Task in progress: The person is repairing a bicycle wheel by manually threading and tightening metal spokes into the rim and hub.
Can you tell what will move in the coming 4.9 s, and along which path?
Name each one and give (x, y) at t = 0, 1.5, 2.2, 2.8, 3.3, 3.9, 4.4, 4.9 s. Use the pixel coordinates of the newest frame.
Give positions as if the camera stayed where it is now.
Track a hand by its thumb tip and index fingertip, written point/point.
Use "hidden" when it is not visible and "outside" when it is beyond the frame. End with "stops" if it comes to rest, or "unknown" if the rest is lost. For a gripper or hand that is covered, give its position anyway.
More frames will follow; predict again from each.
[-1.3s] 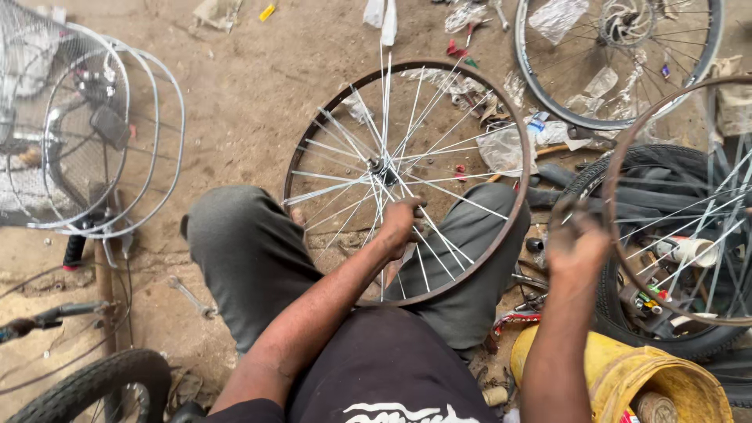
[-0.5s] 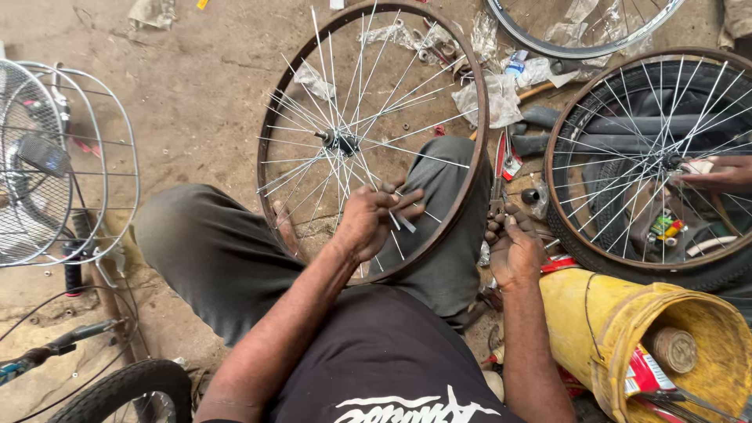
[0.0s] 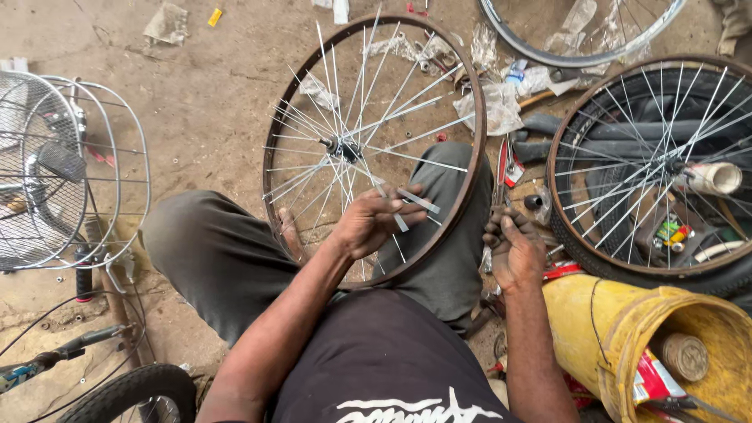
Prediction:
rusty bicycle wheel with loose silver spokes: (374, 150) (363, 126) (361, 136) (362, 137) (365, 141) (366, 143) (366, 145) (361, 151)
left hand: (401, 203)/(400, 203) (403, 187)/(407, 194) (409, 198)/(407, 204) (405, 201)/(398, 200) (423, 205)/(421, 215) (426, 206)/(426, 215) (424, 206)/(423, 215) (412, 224)/(415, 234)
right hand: (506, 220)/(506, 212) (415, 219)/(419, 210) (415, 222)/(424, 215) (418, 225)/(425, 218) (424, 227)/(431, 217) (428, 230)/(434, 220) (428, 231)/(432, 220) (459, 225)/(456, 217)

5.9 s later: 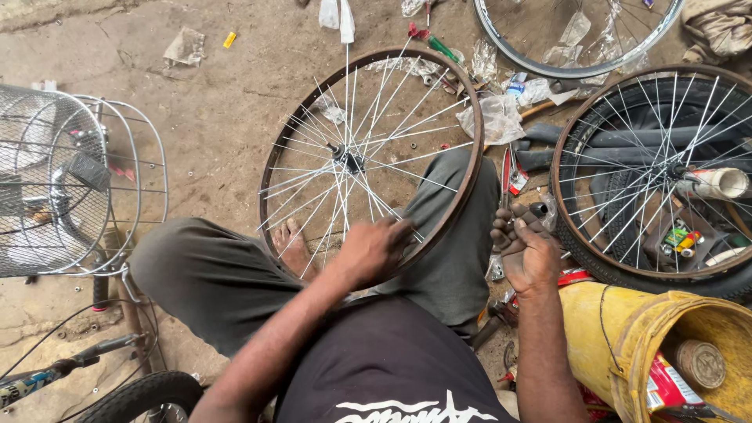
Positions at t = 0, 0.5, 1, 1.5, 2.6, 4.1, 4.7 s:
rusty bicycle wheel with loose silver spokes: (370, 169) (367, 167) (366, 162) (368, 163) (364, 155) stops
left hand: (412, 240)/(408, 220) (427, 215)/(435, 216) (430, 205)/(434, 217) (433, 207)/(437, 219) (406, 228)/(403, 238) (419, 229)/(415, 237) (418, 229)/(414, 239)
right hand: (520, 221)/(515, 207) (474, 228)/(474, 220) (441, 223)/(443, 218) (446, 221)/(448, 220) (408, 245)/(415, 238) (447, 239)/(446, 235) (521, 226)/(519, 220)

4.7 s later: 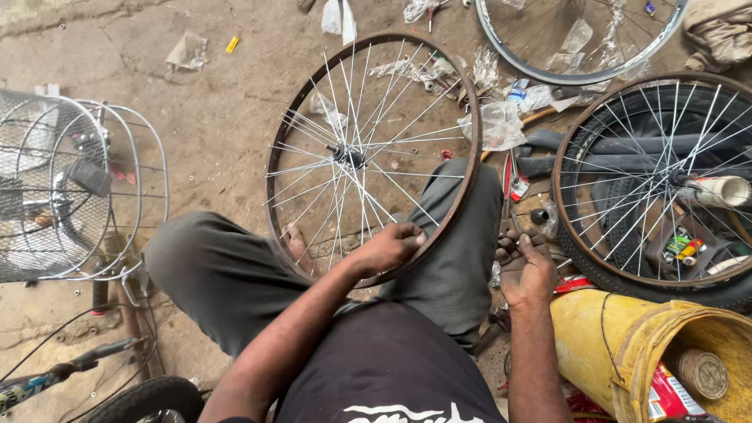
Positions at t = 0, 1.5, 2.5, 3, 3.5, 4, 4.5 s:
rusty bicycle wheel with loose silver spokes: (374, 160) (370, 159) (367, 165) (359, 186) (357, 175) (361, 171) (365, 165)
left hand: (426, 235)/(421, 245) (426, 230)/(421, 233) (416, 262)/(404, 252) (350, 301)/(352, 286) (365, 188)/(368, 188) (382, 209)/(386, 211) (410, 239)/(404, 236)
right hand: (527, 237)/(525, 231) (440, 144)/(441, 144) (363, 144)/(365, 143) (404, 197)/(406, 190) (394, 220)/(401, 208) (495, 219)/(492, 209) (462, 245)/(461, 238)

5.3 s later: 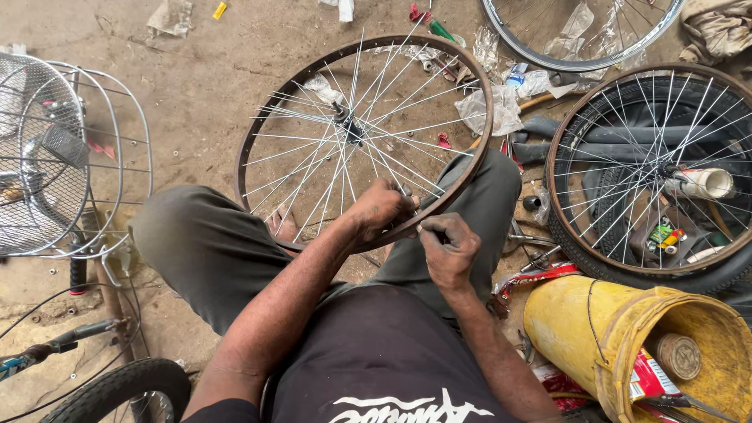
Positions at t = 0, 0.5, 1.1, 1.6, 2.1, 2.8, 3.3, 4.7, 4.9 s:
left hand: (418, 198)/(413, 203) (415, 198)/(412, 204) (414, 198)/(407, 198) (413, 201)/(407, 203) (413, 201)/(405, 202) (406, 192)/(400, 198) (412, 211)/(413, 214) (408, 222)/(404, 225) (407, 216)/(403, 229)
right hand: (424, 225)/(425, 223) (424, 226)/(425, 225) (420, 221)/(425, 219) (419, 225)/(427, 219) (418, 225)/(422, 222) (415, 223)/(422, 216) (416, 226)/(422, 219) (534, 210)/(535, 202) (527, 220)/(530, 209)

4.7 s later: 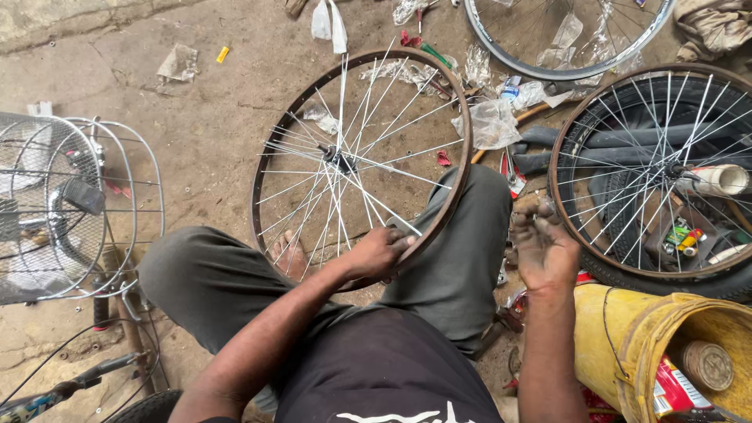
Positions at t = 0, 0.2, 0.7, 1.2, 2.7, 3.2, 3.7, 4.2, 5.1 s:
rusty bicycle wheel with loose silver spokes: (361, 167) (363, 160) (358, 159) (353, 155) stops
left hand: (408, 243)/(406, 246) (406, 239)/(403, 251) (404, 234)/(407, 233) (412, 214)/(410, 216) (421, 203)/(425, 217) (420, 203)/(425, 218) (421, 205)/(428, 213) (422, 200)/(421, 216) (421, 200)/(424, 206)
right hand: (534, 225)/(535, 216) (529, 234)/(531, 222) (493, 206)/(497, 200) (421, 207)/(425, 201) (429, 217)/(432, 213) (430, 216)/(436, 212) (430, 218)/(432, 211) (431, 215)/(433, 210) (435, 214)/(441, 211)

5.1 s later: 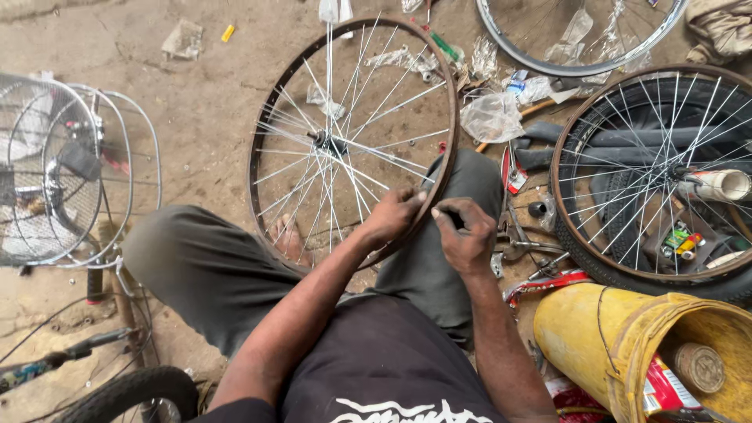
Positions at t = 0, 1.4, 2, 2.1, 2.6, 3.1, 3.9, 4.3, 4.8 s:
rusty bicycle wheel with loose silver spokes: (353, 143) (351, 175) (342, 154) (344, 155) (371, 171) (367, 165) (373, 152) stops
left hand: (424, 192)/(427, 199) (416, 256)/(406, 261) (383, 234)/(378, 236) (377, 240)/(371, 243) (379, 274)/(384, 269) (392, 271)/(387, 273) (380, 184)/(386, 181) (397, 190)/(401, 188) (417, 231)/(413, 228)
right hand: (438, 208)/(444, 204) (366, 175)/(373, 164) (381, 148)/(383, 145) (399, 160)/(400, 158) (421, 190)/(412, 175) (431, 177)/(434, 175) (423, 227)/(429, 199) (428, 228)/(432, 201) (430, 209)/(429, 202)

